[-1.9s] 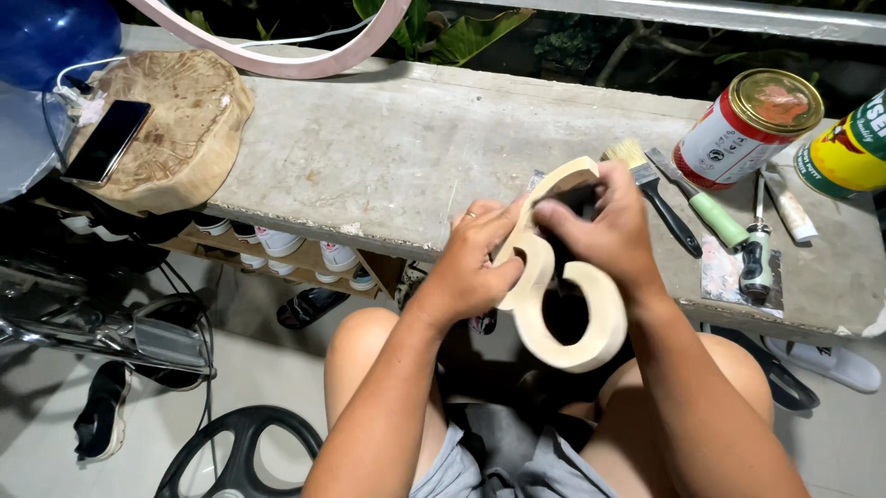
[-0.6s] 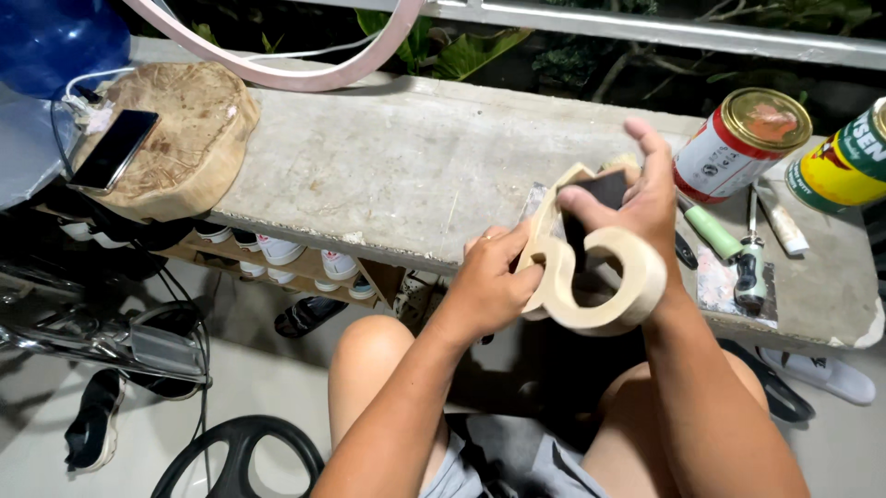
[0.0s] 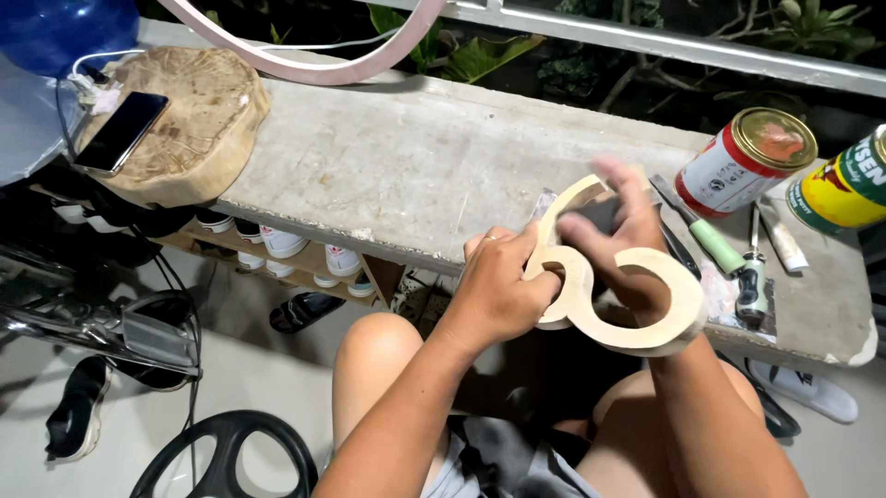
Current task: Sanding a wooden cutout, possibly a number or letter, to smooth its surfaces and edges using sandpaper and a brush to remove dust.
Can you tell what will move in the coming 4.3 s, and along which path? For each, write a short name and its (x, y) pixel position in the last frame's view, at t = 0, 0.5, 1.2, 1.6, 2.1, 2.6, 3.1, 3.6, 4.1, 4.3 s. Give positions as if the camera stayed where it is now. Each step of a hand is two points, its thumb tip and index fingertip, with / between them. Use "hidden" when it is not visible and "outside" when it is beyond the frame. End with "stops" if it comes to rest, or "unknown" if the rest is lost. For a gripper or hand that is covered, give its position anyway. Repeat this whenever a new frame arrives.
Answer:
curly wooden letter cutout: (574, 268) (578, 272) (579, 270) (576, 267) (574, 270) (576, 267) (579, 270) (580, 272) (571, 256) (594, 273)
folded black sandpaper: (595, 217) (595, 224) (614, 209) (614, 206) (603, 209) (620, 199) (622, 204) (631, 188) (626, 202) (633, 205)
left hand: (553, 280)/(544, 265) (557, 284)/(546, 269) (558, 280)/(549, 273) (560, 279)/(546, 277) (562, 278)/(556, 269) (566, 276)/(558, 265) (563, 274)/(558, 254) (572, 280)/(587, 258) (547, 263)/(542, 219) (568, 278)/(566, 235)
right hand: (555, 227)/(591, 162) (555, 248)/(587, 166) (574, 199)/(643, 127) (574, 206)/(638, 141) (576, 209)/(636, 139) (590, 195)/(669, 126) (599, 194)/(624, 180) (620, 159)/(633, 165) (621, 211)/(645, 183) (599, 194)/(632, 172)

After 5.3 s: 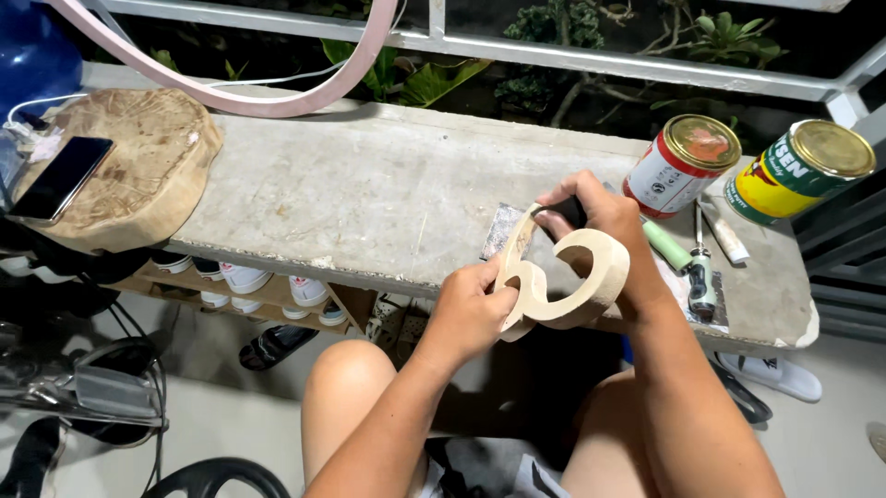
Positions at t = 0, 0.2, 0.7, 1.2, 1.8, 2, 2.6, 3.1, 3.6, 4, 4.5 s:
curly wooden letter cutout: (532, 278) (541, 280) (538, 284) (532, 291) (524, 296) (517, 292) (510, 288) (496, 288) (492, 279) (486, 276) (491, 269)
folded black sandpaper: (562, 214) (572, 211) (549, 236) (545, 240) (544, 249) (542, 260) (543, 269) (523, 278) (511, 268) (501, 271) (508, 266)
left hand: (515, 292)/(510, 295) (525, 287)/(523, 277) (515, 292)/(517, 240) (507, 299)/(514, 240) (501, 301)/(519, 231) (494, 296)/(506, 224) (488, 292)/(499, 216) (479, 287)/(492, 215) (478, 279)/(487, 213) (472, 272)/(476, 208) (477, 265)/(476, 198)
right hand: (537, 214)/(554, 199) (571, 176)/(591, 177) (524, 256)/(548, 199) (516, 267)/(538, 175) (507, 274)/(521, 201) (533, 279)/(538, 251) (532, 263)/(512, 249) (523, 300)/(496, 259) (514, 310)/(489, 255) (497, 303)/(484, 247) (538, 327)/(495, 234)

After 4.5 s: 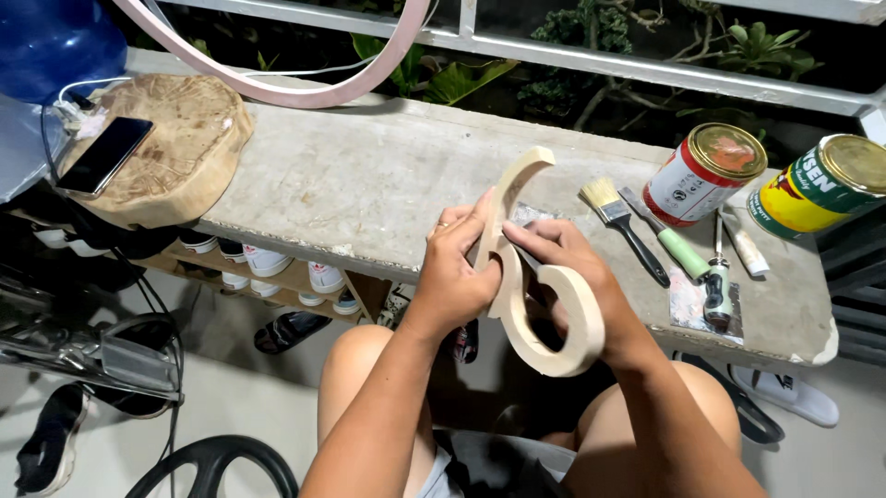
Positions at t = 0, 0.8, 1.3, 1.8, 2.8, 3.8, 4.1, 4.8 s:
curly wooden letter cutout: (509, 264) (513, 264) (502, 254) (492, 237) (495, 244) (521, 273) (529, 272) (539, 284)
folded black sandpaper: (527, 260) (531, 263) (520, 253) (519, 256) (524, 276) (536, 264) (552, 248) (562, 240)
left hand: (496, 259)/(499, 193) (513, 262)/(517, 206) (504, 260)/(502, 206) (490, 250)/(483, 198) (493, 252)/(490, 206) (504, 275)/(522, 232) (512, 277)/(519, 213) (520, 291)/(533, 247)
right hand: (554, 320)/(515, 229) (529, 288)/(508, 217) (508, 258)/(503, 214) (506, 278)/(500, 246) (513, 272)/(504, 239) (536, 298)/(517, 232) (547, 255)/(524, 239) (537, 239)/(547, 245)

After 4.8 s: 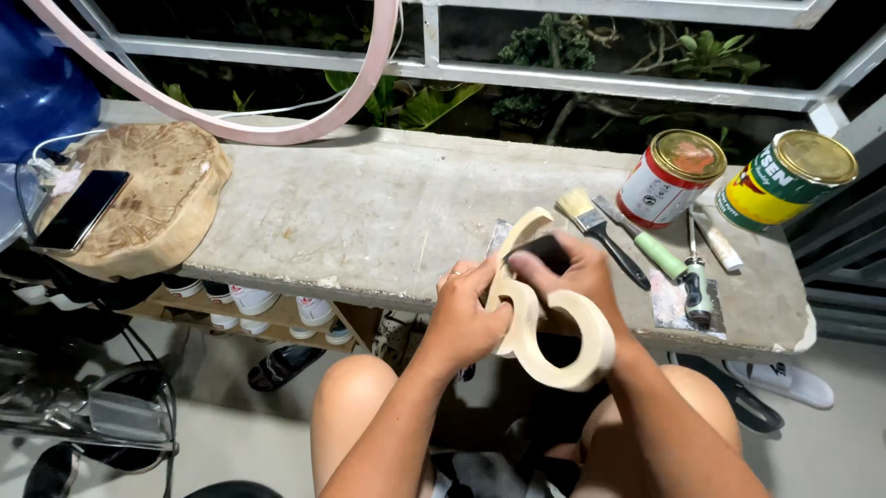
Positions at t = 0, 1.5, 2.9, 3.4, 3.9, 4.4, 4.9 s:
curly wooden letter cutout: (522, 299) (445, 265) (460, 277) (453, 275) (441, 269) (450, 271) (452, 273)
folded black sandpaper: (540, 255) (557, 240) (515, 251) (520, 245) (527, 236) (525, 236) (523, 251)
left hand: (504, 308)/(513, 264) (389, 235)/(489, 238) (479, 304)/(494, 246) (451, 294)/(487, 249) (431, 282)/(471, 242) (437, 273)/(468, 257) (442, 281)/(457, 276)
right hand: (516, 256)/(525, 261) (546, 238)/(536, 219) (537, 248)/(509, 220) (546, 237)/(511, 214) (554, 242)/(525, 203) (548, 237)/(521, 202) (543, 249)/(516, 220)

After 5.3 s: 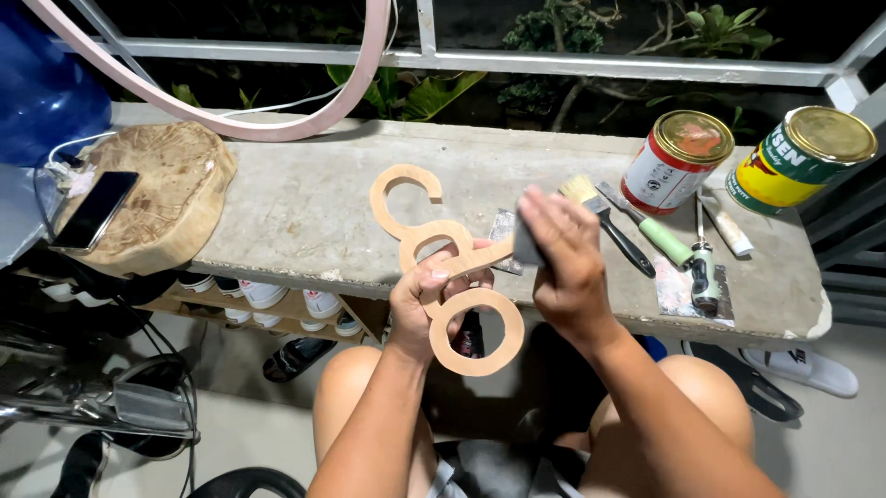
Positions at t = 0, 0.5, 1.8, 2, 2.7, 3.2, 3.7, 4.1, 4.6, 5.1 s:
curly wooden letter cutout: (451, 266) (453, 269) (448, 254) (447, 251) (447, 251) (463, 252) (455, 248) (460, 252) (464, 253) (470, 258)
folded black sandpaper: (526, 239) (531, 234) (486, 233) (491, 228) (471, 230) (543, 184) (551, 204) (549, 212) (517, 230) (526, 238)
left hand: (437, 279)/(482, 242) (432, 259)/(441, 263) (432, 250)/(459, 244) (432, 239)/(457, 239) (440, 241)/(471, 230) (455, 253)/(484, 241) (436, 250)/(463, 232) (451, 250)/(463, 232) (457, 257)/(465, 244) (469, 259)/(476, 243)
right hand: (558, 247)/(520, 205) (557, 251)/(532, 200) (464, 289)/(498, 222) (479, 281)/(495, 217) (467, 271)/(456, 228) (531, 211)/(527, 171) (537, 232)/(558, 172) (547, 232)/(535, 216) (512, 261)/(512, 200) (505, 264)/(511, 197)

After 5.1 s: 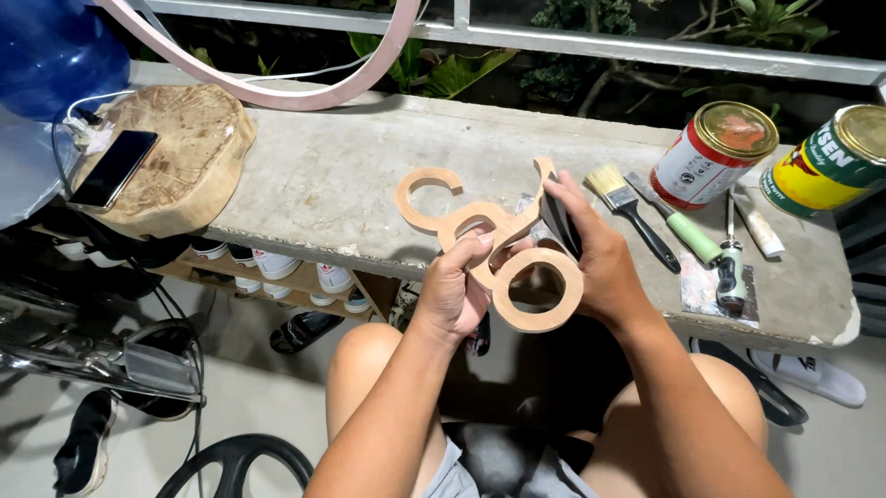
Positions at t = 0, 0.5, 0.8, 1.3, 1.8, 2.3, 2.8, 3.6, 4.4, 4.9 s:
curly wooden letter cutout: (496, 239) (487, 238) (482, 241) (471, 232) (483, 240) (463, 230) (458, 264) (456, 273) (474, 274) (476, 274)
folded black sandpaper: (558, 221) (532, 216) (523, 218) (534, 223) (531, 227) (595, 175) (509, 266) (489, 285) (525, 281) (500, 282)
left hand: (495, 241)/(502, 225) (485, 230)/(494, 222) (473, 225)/(492, 221) (456, 231)/(484, 219) (471, 225)/(501, 221) (444, 218)/(470, 218) (445, 212)/(481, 235) (461, 229)/(480, 251) (472, 219)/(487, 238) (495, 227)/(511, 254)
right hand: (533, 248)/(546, 178) (530, 273)/(535, 190) (504, 254)/(529, 192) (483, 262)/(486, 228) (488, 281)/(512, 212) (618, 203)/(599, 150) (530, 295)/(487, 270) (489, 328)/(461, 300) (526, 293)/(522, 268) (484, 291)/(498, 276)

